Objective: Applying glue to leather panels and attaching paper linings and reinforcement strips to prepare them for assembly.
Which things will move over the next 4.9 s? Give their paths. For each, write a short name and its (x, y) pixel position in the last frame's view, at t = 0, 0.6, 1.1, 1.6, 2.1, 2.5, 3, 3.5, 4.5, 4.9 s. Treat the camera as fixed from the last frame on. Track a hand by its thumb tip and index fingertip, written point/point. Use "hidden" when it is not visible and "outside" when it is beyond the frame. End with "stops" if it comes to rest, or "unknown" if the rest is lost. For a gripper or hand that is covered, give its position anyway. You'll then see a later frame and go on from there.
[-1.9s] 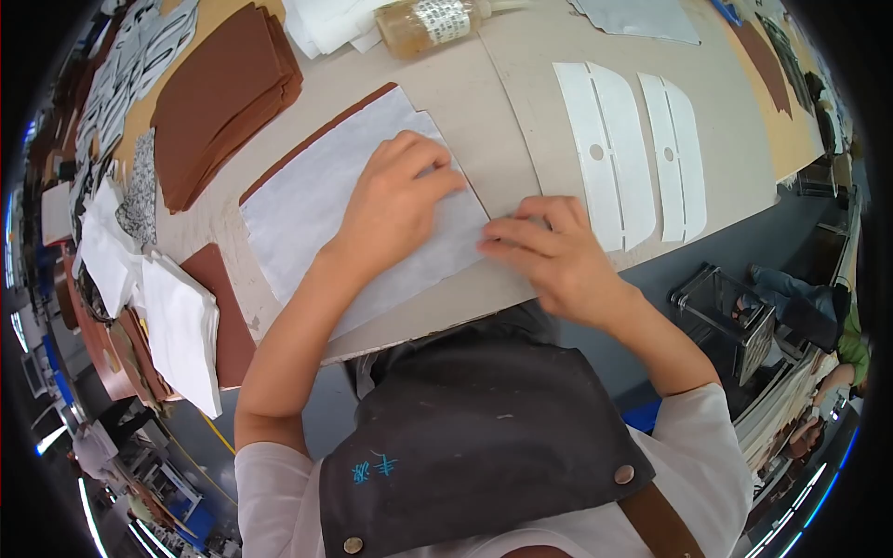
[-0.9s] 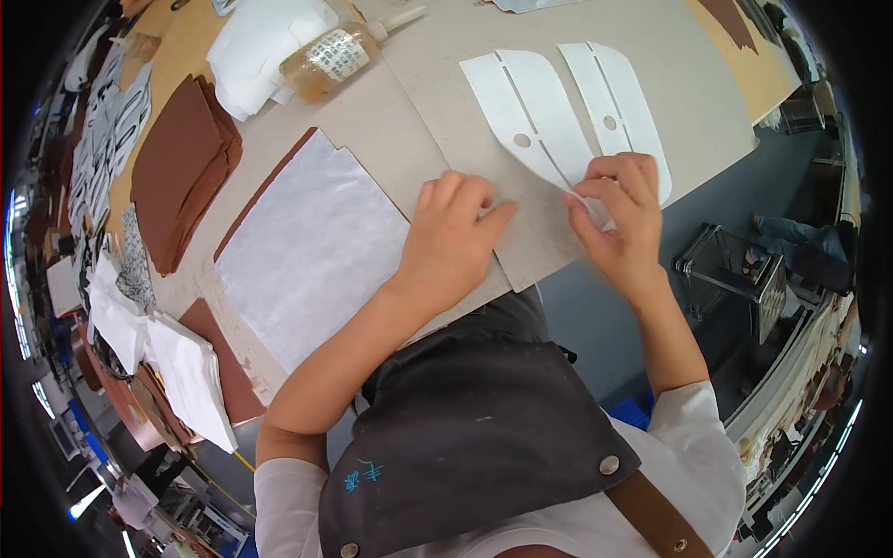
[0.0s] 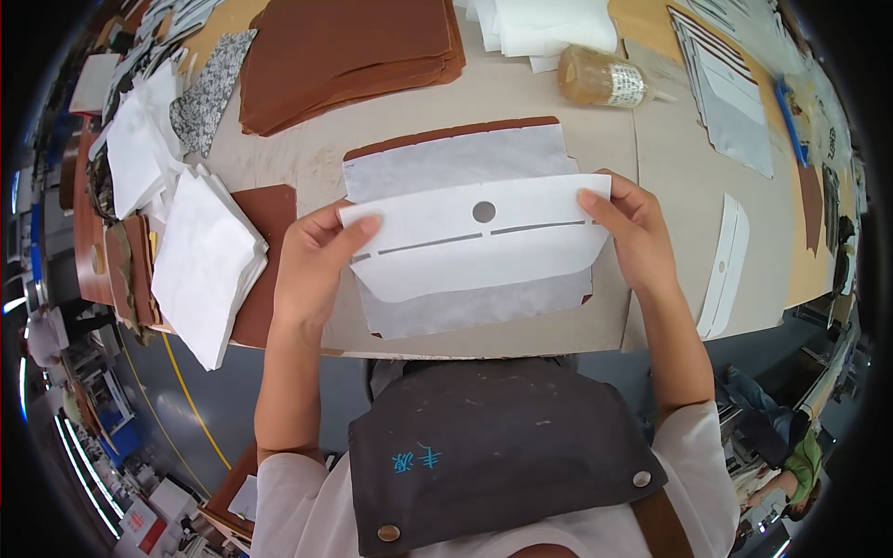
brown leather panel with white lining: (474, 296) (474, 296) (474, 296) (474, 296) (474, 296) (474, 296) (474, 296) (448, 244) (482, 266) (732, 219)
white slotted reinforcement strip: (483, 234) (462, 189) (464, 188) (464, 188) (468, 190) (465, 184) (457, 176) (443, 185) (484, 213) (749, 169)
left hand: (379, 219)/(380, 216) (372, 181)/(352, 190) (377, 183)/(357, 192) (371, 182)/(350, 179) (404, 228)/(403, 190) (432, 195)/(431, 137) (424, 326)/(412, 255) (365, 187)/(353, 142) (354, 244)/(359, 225) (662, 151)/(661, 144)
right hand: (578, 197)/(576, 197) (546, 152)/(568, 160) (549, 152)/(571, 157) (549, 153)/(566, 151) (550, 196)/(532, 156) (503, 188)/(491, 137) (504, 291)/(491, 228) (501, 192)/(509, 136) (560, 215)/(594, 143) (762, 188)/(781, 166)

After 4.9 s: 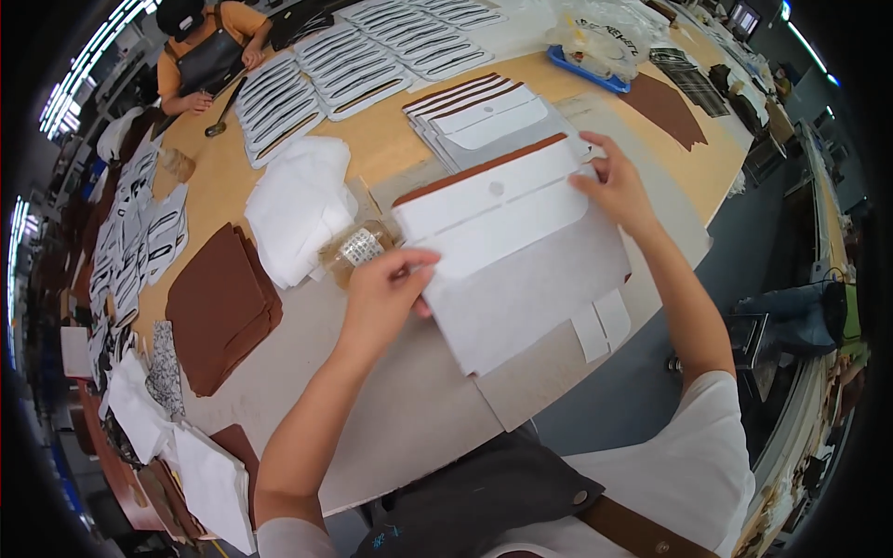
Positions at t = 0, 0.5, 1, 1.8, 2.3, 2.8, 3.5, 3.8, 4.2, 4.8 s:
brown leather panel with white lining: (519, 265) (510, 153) stops
white slotted reinforcement strip: (502, 208) (495, 128) stops
glue squeeze bottle: (357, 248) (357, 248) (357, 248) (357, 248) (357, 248) (357, 248) (357, 248) (365, 250) (370, 219) (442, 283)
brown leather panel: (218, 306) (218, 306) (218, 306) (218, 306) (218, 306) (218, 306) (218, 306) (217, 304) (219, 301) (324, 390)
left hand: (424, 272)/(429, 261) (458, 157)/(460, 154) (459, 166)/(459, 164) (436, 140)/(424, 132) (433, 134)/(422, 125) (305, 189)/(313, 184) (261, 344)/(252, 331) (240, 334)/(233, 322) (235, 326)/(232, 327) (361, 434)/(355, 434)
right hand: (566, 182)/(574, 137) (540, 111)/(551, 87) (543, 115)/(548, 94) (525, 90)/(525, 84) (522, 89)/(522, 85) (408, 169)/(398, 157) (358, 298)/(337, 281) (393, 267)/(348, 231) (366, 251)/(363, 198) (451, 267)/(433, 247)

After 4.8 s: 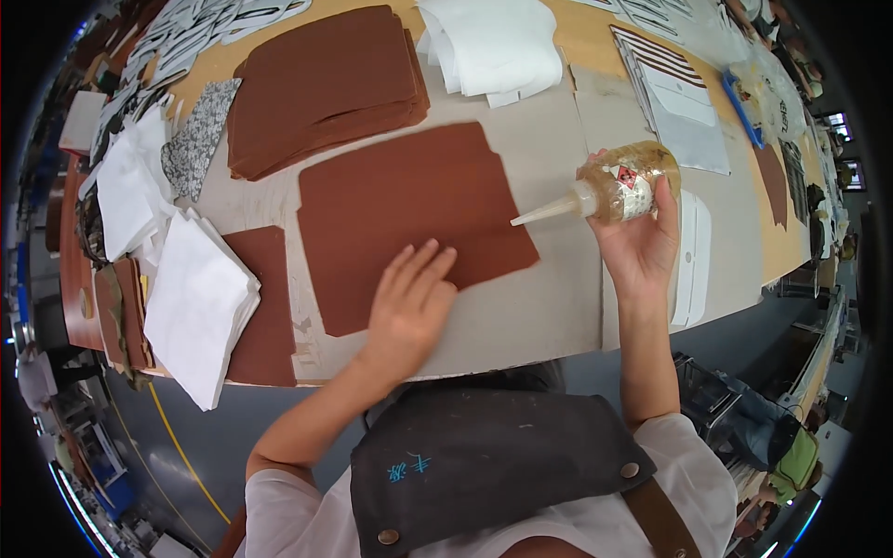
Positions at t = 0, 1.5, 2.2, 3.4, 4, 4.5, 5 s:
glue squeeze bottle: (627, 183) (404, 112) (409, 118) (416, 221) (450, 287) (557, 284) (642, 272)
brown leather panel: (412, 223) (441, 243) stops
right hand: (662, 176)/(629, 149) (393, 117)/(407, 93) (396, 121)/(408, 98) (404, 239)/(415, 194) (424, 334)/(452, 236) (525, 326)/(571, 232) (609, 302)/(656, 234)

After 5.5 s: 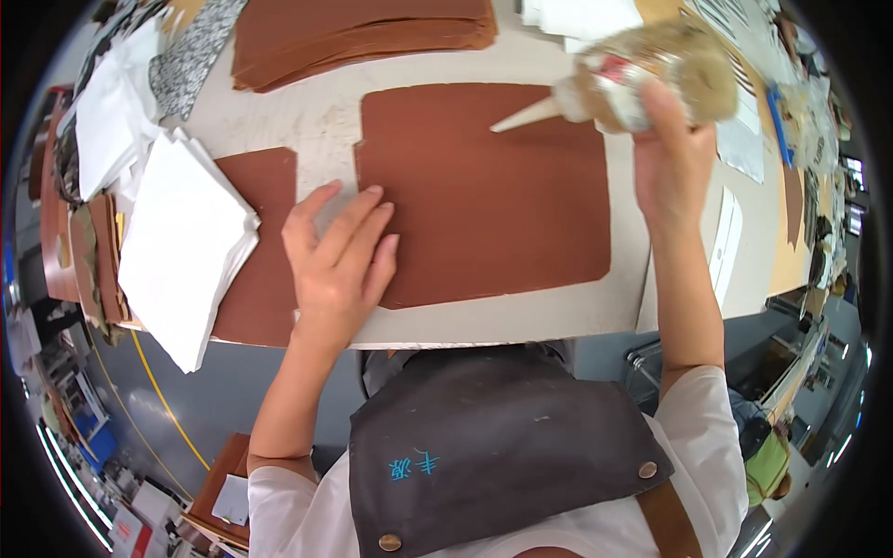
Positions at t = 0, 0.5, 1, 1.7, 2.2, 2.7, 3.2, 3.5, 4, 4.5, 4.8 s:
glue squeeze bottle: (650, 80) (392, 26) (528, 19) (673, 67) (684, 95) (689, 141) (683, 209) (710, 148) (620, 68) (610, 63) (610, 63)
left hand: (376, 238)/(382, 212) (396, 240)/(390, 218) (382, 237)/(388, 217) (354, 237)/(364, 219) (349, 233)/(360, 219) (349, 230)/(359, 214) (350, 221)/(360, 205) (350, 226)/(358, 203) (241, 246)/(230, 230) (228, 237)/(209, 221) (233, 243)/(195, 217)
right hand: (647, 90)/(645, 52) (363, 56)/outside (483, 41)/outside (647, 66)/(667, 42) (674, 90)/(676, 72) (683, 137)/(678, 117) (682, 206)/(674, 181) (706, 152)/(693, 118) (621, 70)/(602, 11) (275, 222)/(244, 202) (230, 218)/(231, 210)

